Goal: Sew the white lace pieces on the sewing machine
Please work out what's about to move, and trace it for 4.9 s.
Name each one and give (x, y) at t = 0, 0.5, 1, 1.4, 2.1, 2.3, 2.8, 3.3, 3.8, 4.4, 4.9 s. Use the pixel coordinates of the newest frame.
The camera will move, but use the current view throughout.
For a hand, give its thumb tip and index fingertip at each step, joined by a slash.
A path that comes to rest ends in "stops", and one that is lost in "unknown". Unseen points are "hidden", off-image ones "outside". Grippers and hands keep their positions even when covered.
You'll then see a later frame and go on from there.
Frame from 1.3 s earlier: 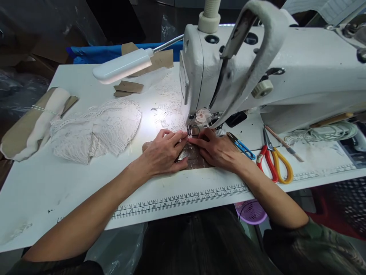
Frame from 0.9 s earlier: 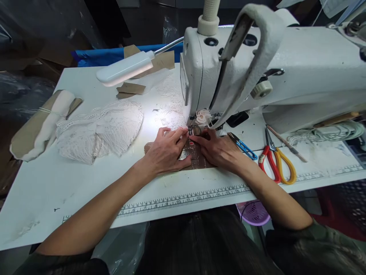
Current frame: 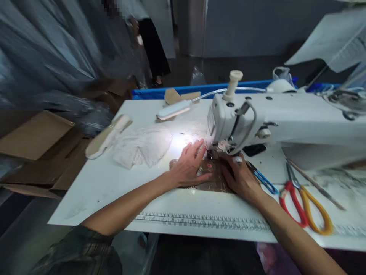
white lace piece: hidden hidden (129, 156) (138, 151) (153, 163) (202, 228) (208, 173) (214, 173) (209, 178) (194, 175) (193, 175)
left hand: (210, 175)/(207, 147) (210, 164)/(209, 140) (152, 179)/(153, 155) (119, 143)/(126, 143) (162, 164)/(164, 164) (208, 209)/(209, 204) (198, 157)/(197, 154) unknown
right hand: (223, 167)/(220, 158) (222, 170)/(220, 160) (222, 170)/(220, 160) (224, 180)/(220, 168) (215, 204)/(205, 188) (211, 226)/(204, 207) (221, 164)/(221, 165) (229, 173)/(236, 168) (209, 167)/(216, 165) (211, 174)/(204, 166) (211, 172)/(203, 163)

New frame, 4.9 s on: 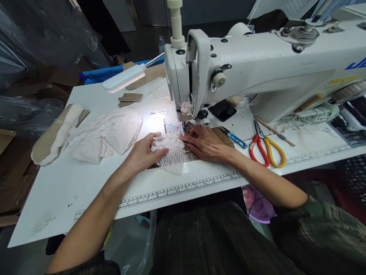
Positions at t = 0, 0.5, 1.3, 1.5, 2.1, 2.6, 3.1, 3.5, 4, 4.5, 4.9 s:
white lace piece: (170, 152) (168, 150) (169, 151) (169, 150) (173, 152) (175, 155) (179, 150) (179, 146) (179, 145) (179, 142) (178, 139)
left hand: (170, 149)/(162, 136) (168, 149)/(161, 136) (168, 150)/(161, 137) (167, 149)/(160, 136) (177, 148)/(181, 141) (179, 147)/(179, 139) (183, 144)/(184, 134) (183, 145)/(186, 134) (183, 147)/(185, 135) (184, 146)/(185, 135) (184, 148)/(184, 144)
right hand: (188, 145)/(180, 140) (190, 147)/(182, 145) (191, 154)/(180, 152) (190, 154)/(180, 152) (190, 153)/(180, 151) (191, 152)/(181, 149) (193, 148)/(184, 144) stops

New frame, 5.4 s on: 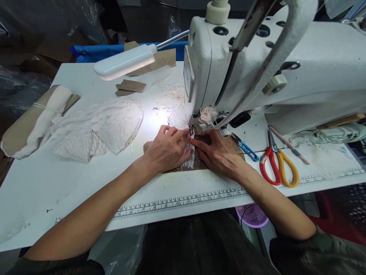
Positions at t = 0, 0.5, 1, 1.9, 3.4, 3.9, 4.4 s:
white lace piece: (184, 145) (184, 146) (187, 148) (186, 152) (184, 140) (184, 135) (180, 128)
left hand: (191, 150)/(190, 139) (186, 131)/(185, 126) (188, 154)/(187, 148) (187, 151)/(188, 151) (190, 160)/(187, 160) (191, 164)/(191, 160) (190, 161)/(192, 150)
right hand: (199, 151)/(190, 141) (209, 145)/(199, 135) (221, 155)/(210, 146) (200, 158)/(189, 153) (204, 150)/(191, 148) (203, 150)/(190, 146) (200, 146)/(191, 138)

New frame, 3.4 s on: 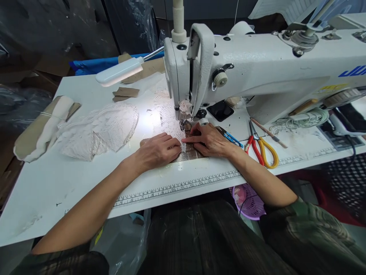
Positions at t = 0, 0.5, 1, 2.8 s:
white lace piece: (175, 134) (175, 130) (171, 125) (165, 117)
left hand: (181, 151)/(179, 152) (182, 154)/(182, 151) (181, 152)/(183, 143) (181, 145)/(181, 129)
right hand: (193, 143)/(182, 141) (193, 143)/(182, 140) (191, 140)/(182, 133) (192, 139)/(190, 130)

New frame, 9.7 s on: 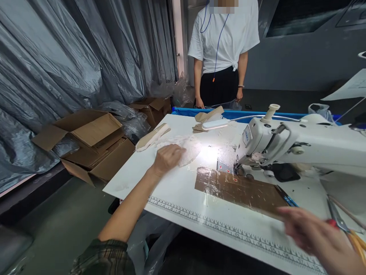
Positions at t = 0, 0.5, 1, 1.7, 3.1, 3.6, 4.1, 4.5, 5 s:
white lace piece: (182, 153) (223, 204) (232, 200) (230, 185) (234, 185) (233, 185) (236, 183) (228, 180) (224, 182)
left hand: (180, 151)/(184, 153) (240, 206)/(254, 199) (227, 193)/(221, 190) (220, 169)/(219, 162) (236, 215)/(240, 186) (235, 214)/(239, 185) (228, 177)/(229, 168) (234, 182)/(226, 168) (227, 181)/(221, 167)
right hand: (276, 215)/(263, 213) (224, 209)/(225, 208) (248, 200)/(241, 189) (251, 178)/(249, 176) (254, 178)/(257, 180) (253, 179)/(253, 182) (254, 179)/(255, 180) (237, 176)/(231, 173) (240, 182)/(231, 175)

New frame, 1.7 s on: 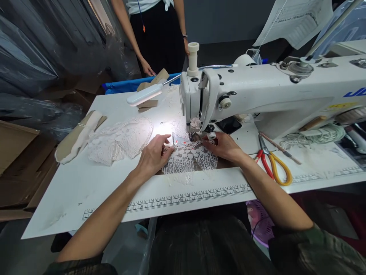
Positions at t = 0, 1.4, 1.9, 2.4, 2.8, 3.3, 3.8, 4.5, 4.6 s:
white lace piece: (188, 158) (192, 156) (191, 157) (191, 155) (182, 157) (181, 159) stops
left hand: (173, 148)/(171, 140) (194, 186)/(195, 156) (193, 186)/(194, 156) (179, 155)/(181, 144) (185, 158)/(180, 143) (181, 158)/(175, 145) (176, 154)/(170, 144) (178, 156)/(171, 144) (178, 156)/(172, 145)
right hand: (204, 144)/(203, 142) (206, 143)/(210, 143) (206, 144)/(207, 146) (205, 145)/(207, 145) (187, 151)/(183, 148) (195, 153)/(186, 148) (196, 155)/(186, 153) stops

